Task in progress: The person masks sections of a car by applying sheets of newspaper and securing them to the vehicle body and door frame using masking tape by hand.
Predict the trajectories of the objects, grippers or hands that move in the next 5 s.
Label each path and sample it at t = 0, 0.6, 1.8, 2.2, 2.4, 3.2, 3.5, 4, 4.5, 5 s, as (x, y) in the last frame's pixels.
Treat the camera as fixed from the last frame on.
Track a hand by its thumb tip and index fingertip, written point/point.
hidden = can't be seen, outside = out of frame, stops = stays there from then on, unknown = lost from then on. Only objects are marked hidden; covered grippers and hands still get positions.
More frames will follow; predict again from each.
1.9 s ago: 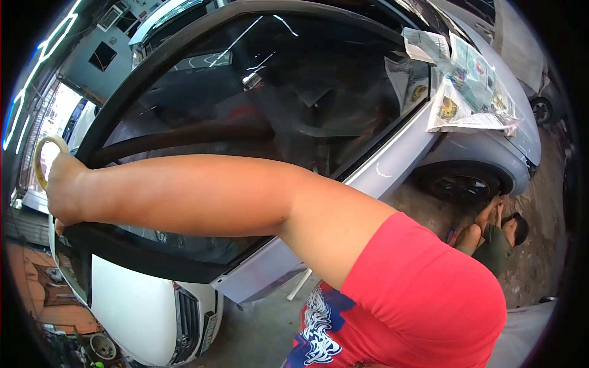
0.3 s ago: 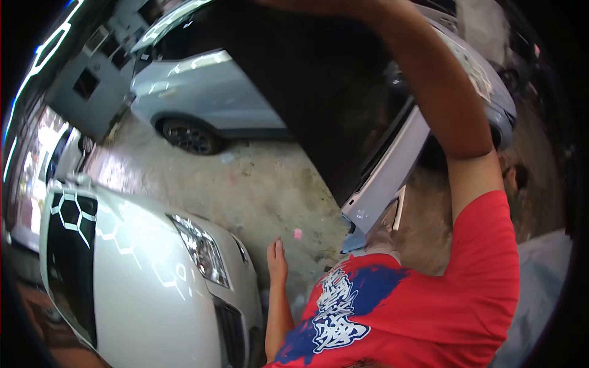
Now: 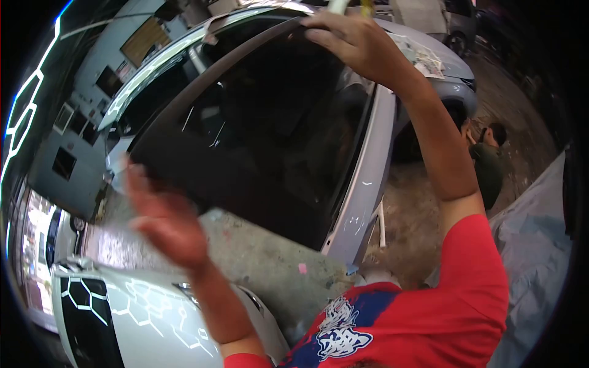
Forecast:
masking tape roll: (351, 7) (403, 87) (402, 84) (395, 84) (396, 84) (458, 189) (379, 284) (336, 251) (349, 232) hidden
silver car front door with tinted window: (336, 156) (380, 90) (375, 82) (378, 81) (386, 81) (369, 153) (373, 160) (402, 163) stops
left hand: (131, 222)/(139, 156) (121, 172)/(108, 163) (160, 159)/(146, 156) (158, 155)/(144, 152) (145, 160)/(132, 154) (202, 204)/(227, 88) (203, 204)/(230, 70) (285, 284)/(292, 275) (258, 224)/(263, 222) (277, 149)/(278, 150)
right hand: (317, 38)/(312, 26) (396, 95)/(391, 92) (389, 74)/(391, 76) (386, 87)/(384, 87) (387, 89)/(386, 89) (424, 199)/(426, 177) (348, 317)/(339, 303) (319, 263)/(320, 256) (335, 239)/(340, 241) (318, 177)/(317, 182)

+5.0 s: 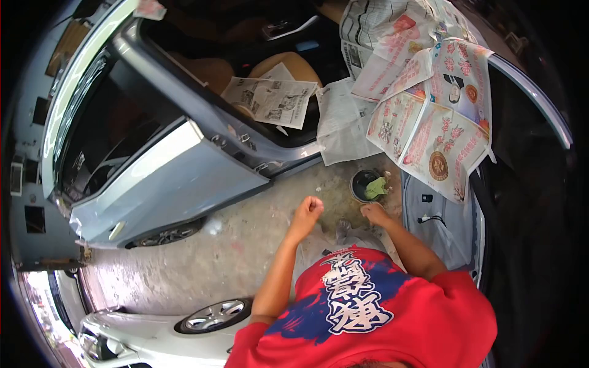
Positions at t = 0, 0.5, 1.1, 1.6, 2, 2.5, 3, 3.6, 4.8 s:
masking tape roll: hidden hidden (357, 179) (358, 176) (380, 228) (382, 236) (421, 260) (439, 182) hidden
large black-and-white newspaper sheet: (270, 100) (270, 100) (270, 80) (305, 123) (363, 179) (370, 188) (355, 186) (255, 182) (114, 162)
left hand: (320, 205)/(321, 204) (302, 129)/(301, 131) (273, 78)/(272, 76) (328, 160)/(335, 153) (351, 218)/(360, 202) (349, 221)/(354, 213) (272, 160)/(275, 156) (161, 193)/(163, 189) (57, 97)/(56, 97)
right hand: (365, 212)/(363, 217) (357, 283)/(359, 281) (339, 177)/(342, 174) (329, 174)/(343, 155) (348, 225)/(364, 207) (342, 234)/(358, 220) (394, 254)/(396, 247) (407, 177)/(404, 173) (206, 149)/(208, 149)

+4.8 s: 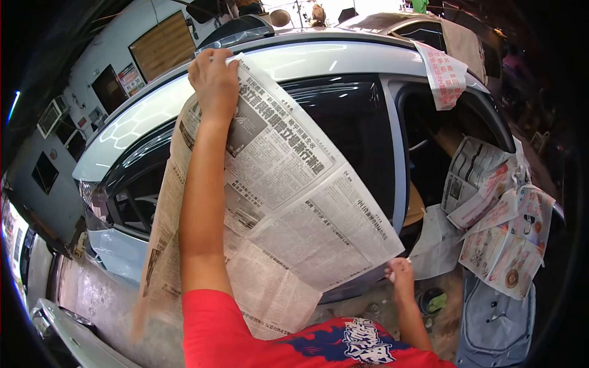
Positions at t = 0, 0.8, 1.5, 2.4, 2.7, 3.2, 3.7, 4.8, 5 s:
masking tape roll: hidden (356, 150) (409, 237) (252, 158) (303, 161) (386, 235) (325, 123) (262, 57) (259, 63)
large black-and-white newspaper sheet: (253, 225) (244, 233) (213, 194) (230, 263) (237, 240) (245, 207) (246, 207) (239, 203) (242, 202)
left hand: (235, 60)/(232, 57) (240, 64)/(235, 56) (121, 127)/(120, 131) (177, 173)/(171, 154) (182, 126)/(182, 126) (249, 66)/(246, 62) (242, 65)/(247, 54) (238, 59)/(237, 55) (242, 62)/(241, 59)
right hand: (397, 260)/(395, 259) (321, 162)/(331, 157) (359, 238)/(394, 214) (226, 192)/(234, 180) (273, 193)/(282, 178) (368, 247)/(370, 247) (339, 148)/(320, 96) (261, 75)/(265, 72) (255, 80)/(260, 81)

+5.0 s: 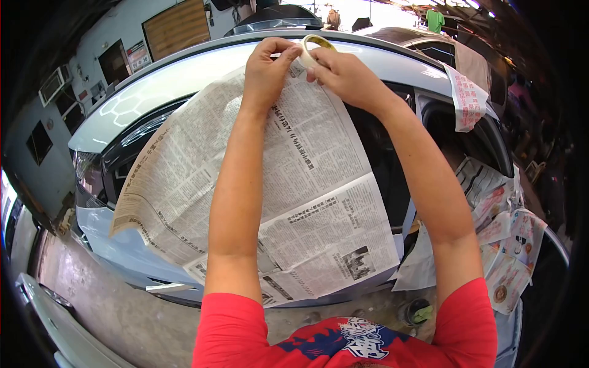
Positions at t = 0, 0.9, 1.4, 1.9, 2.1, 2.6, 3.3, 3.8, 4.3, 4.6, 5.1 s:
masking tape roll: (318, 53) (362, 121) (390, 199) (401, 230) (410, 262) (408, 262) hidden hidden (417, 274) (420, 274) (419, 280)
large black-and-white newspaper sheet: (271, 193) (269, 194) (270, 195) (287, 210) (306, 219) (284, 208) (285, 206) (292, 210) (306, 214) (317, 219) (307, 210)
left hand: (298, 48)/(294, 45) (301, 43)/(284, 34) (310, 55)/(294, 41) (348, 105)/(319, 60) (351, 110)/(329, 69) (369, 283)/(389, 263) (366, 283)/(388, 266) (397, 249)/(407, 237) (407, 262)/(406, 257) (411, 269)/(408, 267) (412, 272)/(411, 268)
right hand: (312, 69)/(314, 72) (377, 124)/(361, 118) (394, 205)/(394, 185) (406, 237)/(406, 223) (412, 263)/(411, 258) (407, 262)/(405, 270) (403, 257)/(406, 270) (402, 258)/(404, 270) (412, 279)/(413, 273) (413, 282)/(417, 275) (412, 287)/(413, 289)

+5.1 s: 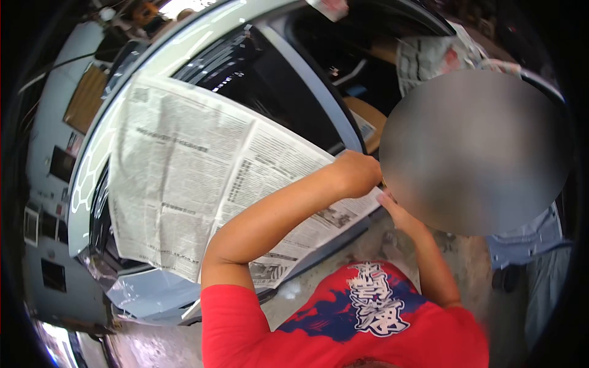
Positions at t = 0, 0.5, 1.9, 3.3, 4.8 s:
masking tape roll: (384, 187) (396, 182) hidden hidden hidden
silver car front door with tinted window: (538, 235) (538, 235) (538, 235) (538, 235) (517, 205)
left hand: (365, 184)/(362, 180) (232, 112)/(234, 107) (492, 362)/(495, 363) unknown

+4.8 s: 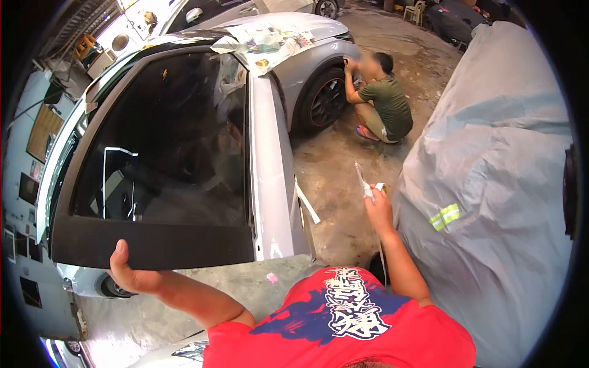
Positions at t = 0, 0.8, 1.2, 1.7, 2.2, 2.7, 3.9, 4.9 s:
masking tape roll: (381, 190) (374, 156) (372, 162) (362, 152) (357, 136) (365, 119) (347, 87) (342, 29)
silver car front door with tinted window: (235, 166) (220, 171) (214, 181) (232, 194) (234, 196) (225, 190) stops
large black-and-white newspaper sheet: (367, 189) (351, 164) (348, 153) (353, 155) (342, 139) (346, 125) (326, 92) (340, 40)
left hand: (117, 246)/(107, 226) (99, 252)/(103, 235) (96, 272)/(97, 250) (95, 274)/(98, 284) (125, 238)/(104, 261) (266, 77)/(260, 72) (270, 75)/(268, 74) (336, 46)/(329, 38)
right hand: (366, 196)/(369, 190) (361, 155)/(364, 156) (360, 161)/(362, 161) (353, 155)/(354, 155) (349, 141)/(350, 140) (357, 126)/(357, 124) (344, 95)/(344, 93) (353, 34)/(350, 30)

